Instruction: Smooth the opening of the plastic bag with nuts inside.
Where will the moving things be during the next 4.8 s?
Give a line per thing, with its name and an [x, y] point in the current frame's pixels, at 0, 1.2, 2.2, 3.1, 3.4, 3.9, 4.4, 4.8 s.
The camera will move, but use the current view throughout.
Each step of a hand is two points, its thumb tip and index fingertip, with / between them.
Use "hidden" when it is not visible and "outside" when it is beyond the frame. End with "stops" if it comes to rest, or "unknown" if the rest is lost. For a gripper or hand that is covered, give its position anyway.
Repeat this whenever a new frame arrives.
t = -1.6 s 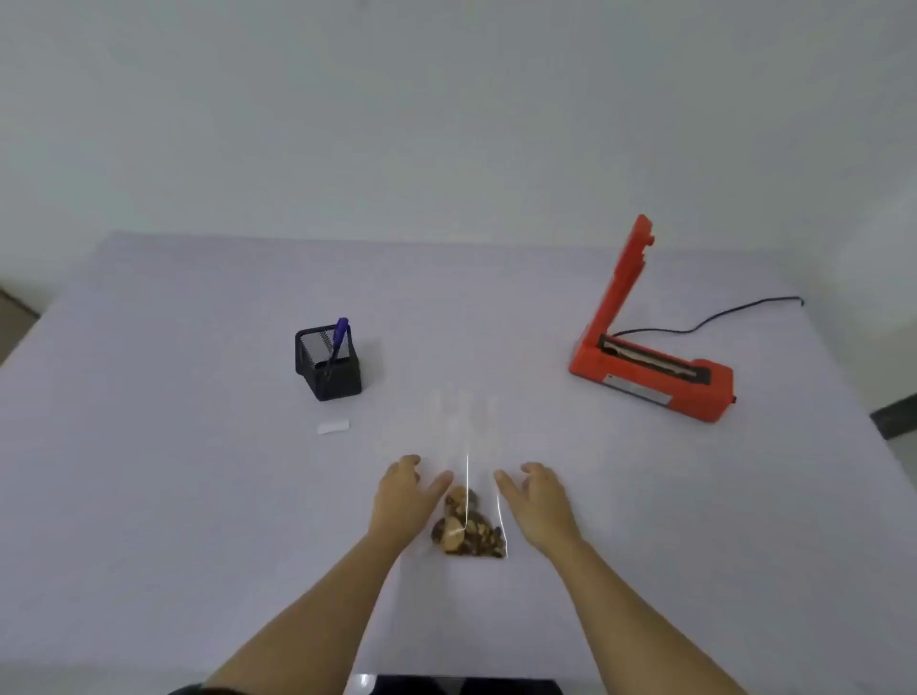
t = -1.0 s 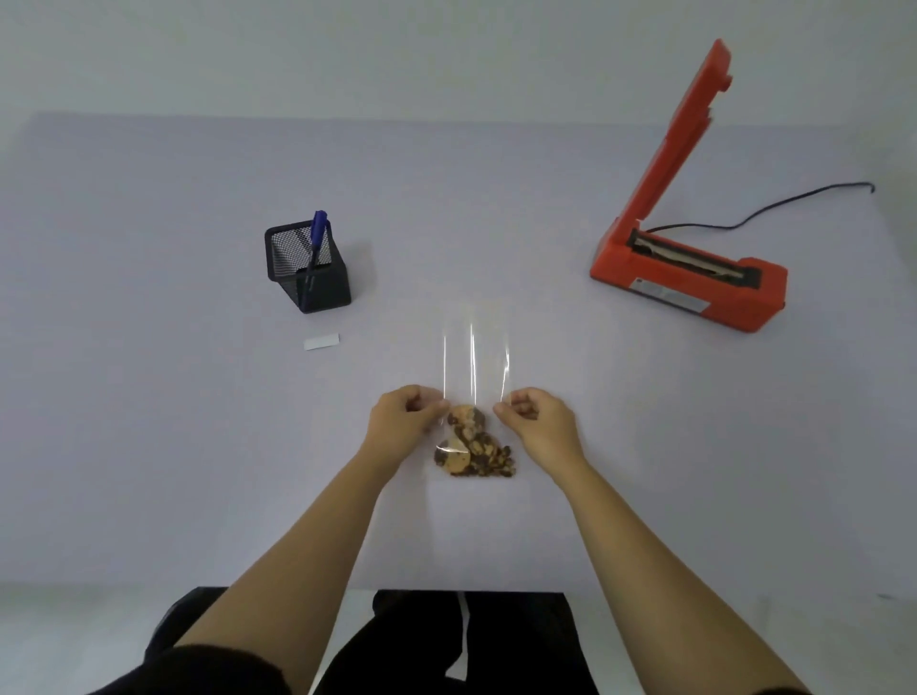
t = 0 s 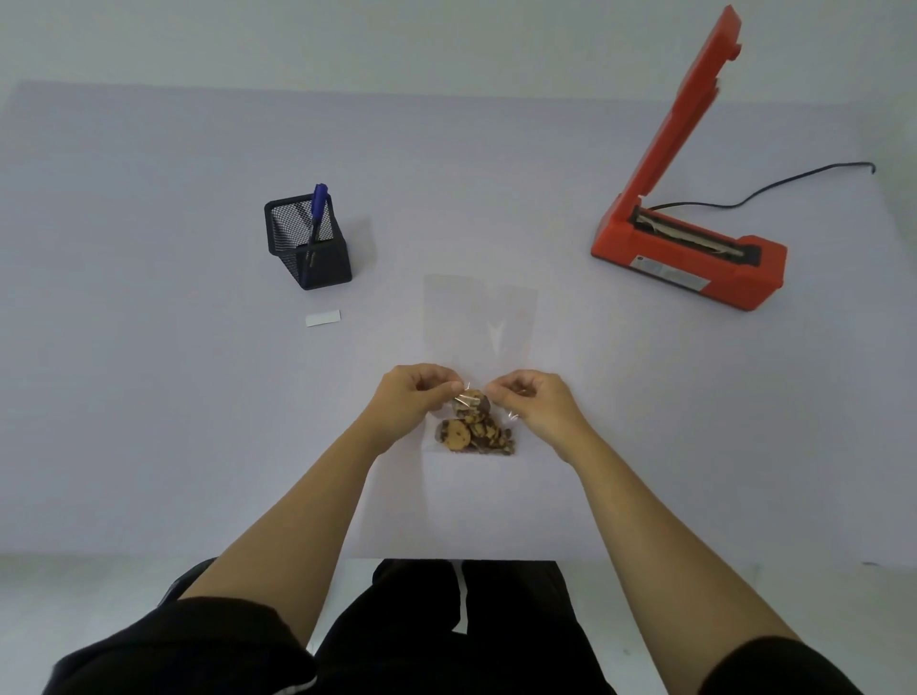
clear plastic bag of nuts: [477, 375] [475, 389] [466, 387] [468, 387] [470, 391] [468, 390] [461, 393] [470, 395]
left hand: [459, 385]/[461, 387] [460, 390]/[455, 384] [448, 395]/[454, 387] [445, 382]/[453, 379] [464, 370]/[455, 375] [443, 374]/[444, 381] [430, 375]/[435, 379] [448, 393]/[449, 386]
right hand: [486, 388]/[489, 390] [480, 393]/[484, 387] [477, 402]/[476, 394] [484, 381]/[479, 371] [475, 371]/[481, 371] [485, 374]/[485, 376] [478, 379]/[477, 380] [479, 380]/[477, 379]

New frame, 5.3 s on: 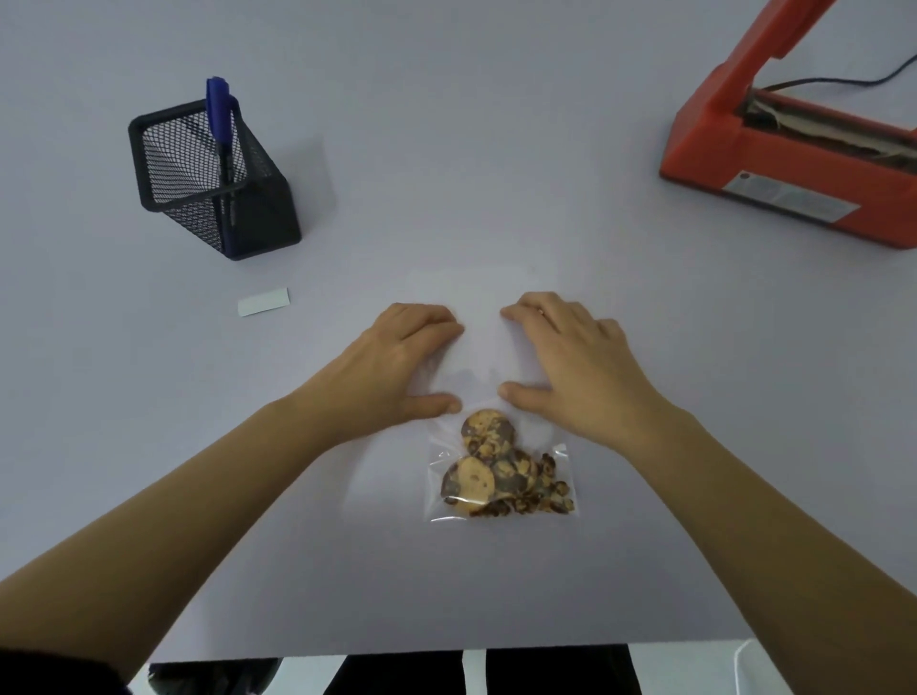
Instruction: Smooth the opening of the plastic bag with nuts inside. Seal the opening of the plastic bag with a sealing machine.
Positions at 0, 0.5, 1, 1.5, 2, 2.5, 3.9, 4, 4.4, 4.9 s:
clear plastic bag of nuts: [490, 404] [488, 408] [487, 406] [487, 406] [490, 395] [492, 392] [827, 260] [837, 255] [818, 248] [814, 254]
left hand: [462, 403]/[456, 321] [462, 405]/[461, 384] [468, 401]/[469, 288] [464, 400]/[466, 344] [472, 392]/[475, 279] [453, 381]/[441, 284] [795, 209]/[772, 235] [806, 203]/[785, 229] [779, 192]/[772, 222] [777, 198]/[769, 227]
right hand: [498, 381]/[502, 297] [507, 392]/[494, 371] [496, 386]/[497, 281] [502, 390]/[492, 361] [494, 374]/[495, 275] [505, 372]/[520, 284] outside outside [908, 215]/outside outside

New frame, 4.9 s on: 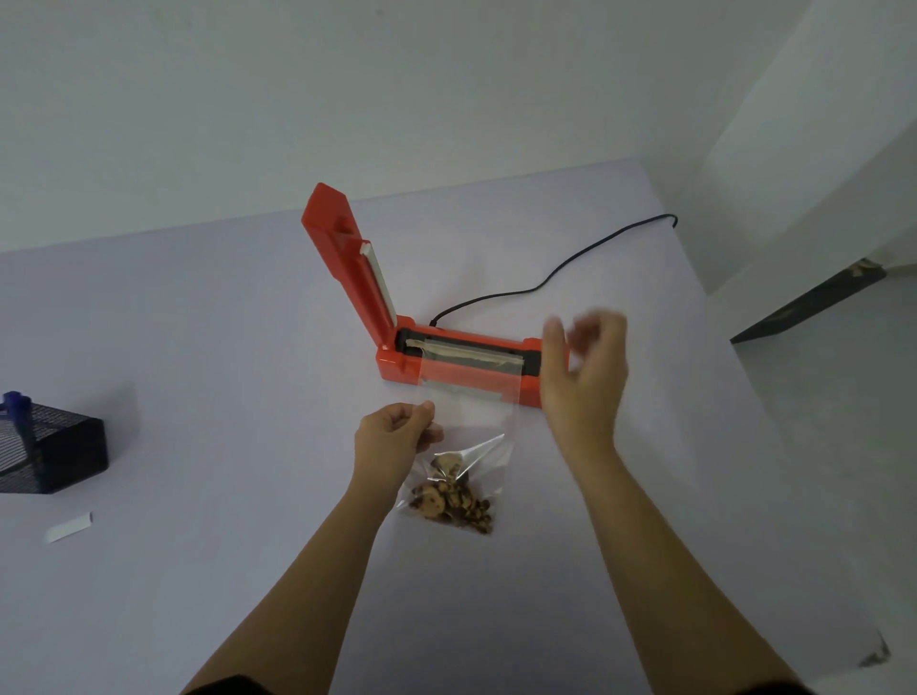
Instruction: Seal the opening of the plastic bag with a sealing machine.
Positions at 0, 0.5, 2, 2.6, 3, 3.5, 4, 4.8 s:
left hand: [427, 404]/[434, 420] [426, 404]/[432, 419] [425, 405]/[430, 419] [427, 403]/[431, 417] [426, 405]/[431, 416] [426, 403]/[430, 419] [426, 404]/[432, 420] [423, 362]/[428, 380]
right hand: [553, 316]/[569, 322] [355, 244]/[328, 191] [535, 358]/[544, 315] [537, 358]/[547, 316] [536, 359]/[545, 316] [529, 357]/[541, 309] [373, 243]/[415, 154] [535, 414]/[554, 330]

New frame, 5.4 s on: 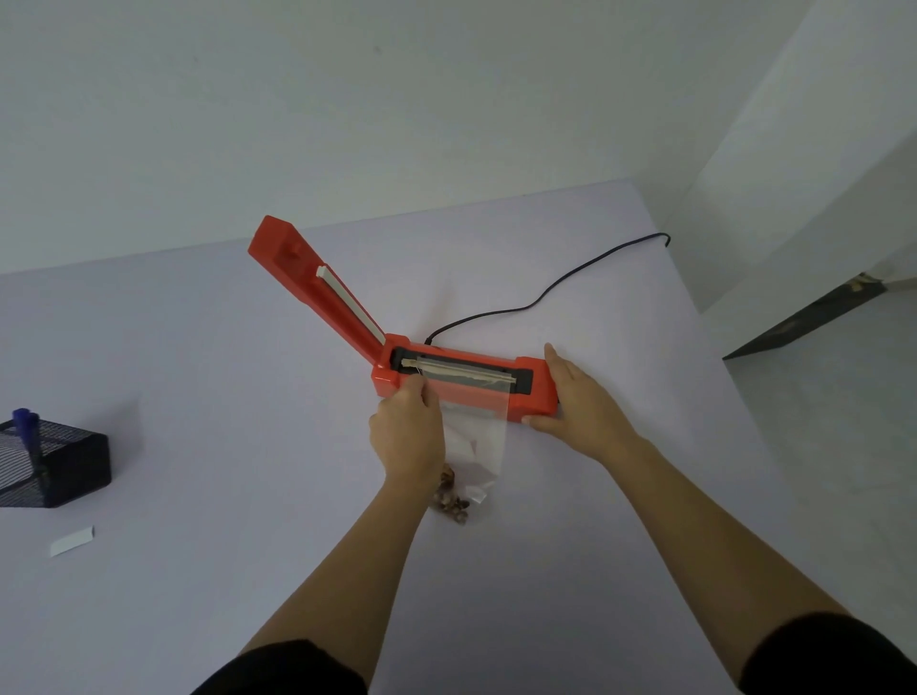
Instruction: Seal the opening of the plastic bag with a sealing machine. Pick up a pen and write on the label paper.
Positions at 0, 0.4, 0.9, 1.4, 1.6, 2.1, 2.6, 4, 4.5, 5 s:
clear plastic bag of nuts: [458, 441] [460, 441] [455, 439] [461, 438] [466, 435] [476, 428] [388, 449] [270, 584] [251, 586] [251, 586]
red heat sealing machine: [461, 375] [462, 376] [462, 375] [464, 375] [462, 374] [463, 373] [484, 364] stops
left hand: [415, 389]/[425, 405] [418, 396]/[427, 411] [418, 379]/[418, 389] [414, 375]/[421, 388] [423, 374]/[428, 387] [425, 372]/[440, 394] [310, 415]/[324, 425] [229, 502]/[224, 499] outside outside
right hand: [520, 419]/[548, 343] [521, 419]/[547, 342] [521, 418]/[548, 342] [521, 420]/[549, 342] [521, 420]/[547, 342] [523, 419]/[549, 342] [498, 411]/[494, 370] [309, 514]/[331, 497] [186, 436]/[189, 432] outside/[4, 405]

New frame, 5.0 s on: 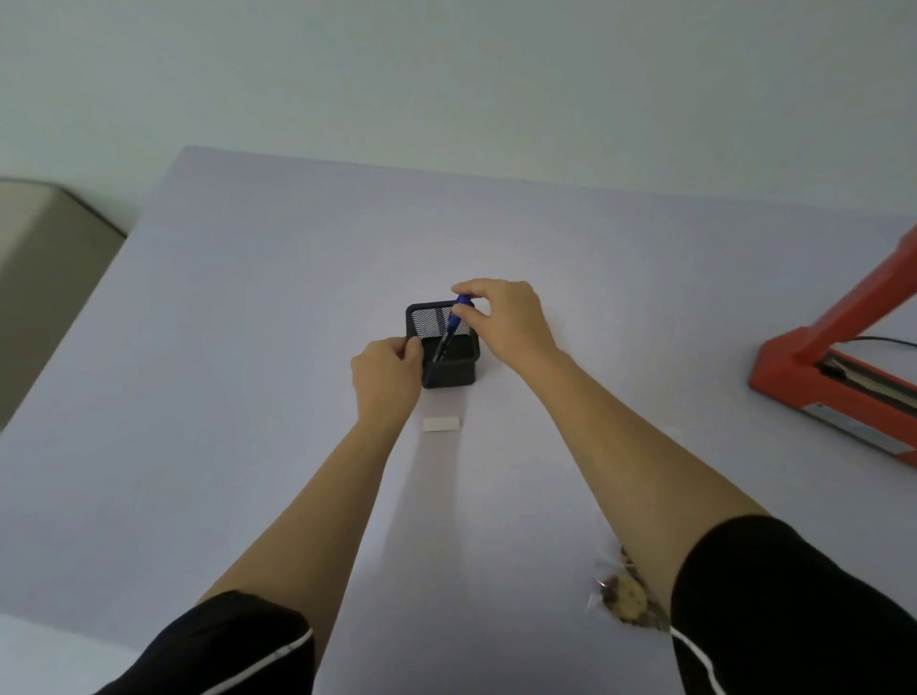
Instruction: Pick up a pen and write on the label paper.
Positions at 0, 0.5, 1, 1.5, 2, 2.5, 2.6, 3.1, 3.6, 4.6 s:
blue marker pen: [450, 330] [506, 268] [570, 282] [640, 275] [558, 418] [533, 428] [526, 421] [521, 425] [513, 426] [499, 447]
small blue pen cap: hidden [454, 320] [503, 344] [430, 434] [347, 428] stops
left hand: [408, 339]/[411, 372] [451, 328]/[449, 304] [501, 337]/[509, 345] [418, 435]/[433, 455] [350, 432]/[348, 432] [406, 453]/[403, 438] [423, 445]/[416, 422] [437, 442]/[431, 420] [434, 439]/[431, 433] [434, 434]/[431, 432]
right hand: [457, 306]/[456, 287] [550, 213]/[548, 198] [550, 253]/[531, 304] [597, 251]/[579, 298] [501, 382]/[513, 408] [469, 394]/[480, 421] [467, 390]/[475, 423] [473, 392]/[471, 416] [466, 396]/[468, 418] [455, 409]/[462, 433]

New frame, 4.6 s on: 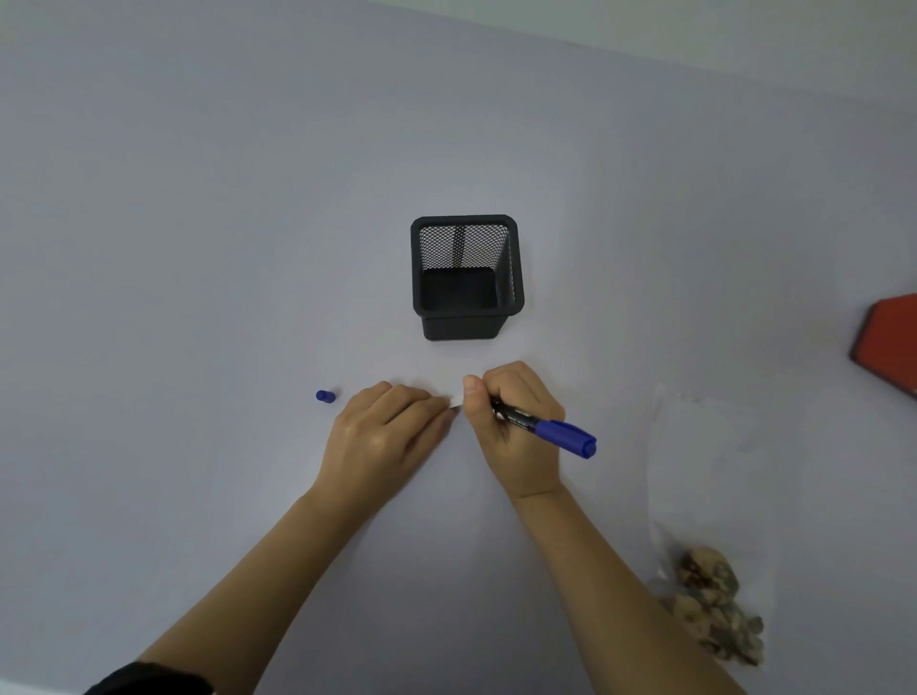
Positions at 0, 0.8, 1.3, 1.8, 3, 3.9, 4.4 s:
blue marker pen: [530, 423] [534, 417] [525, 411] [525, 410] [522, 407] [520, 410] [515, 410]

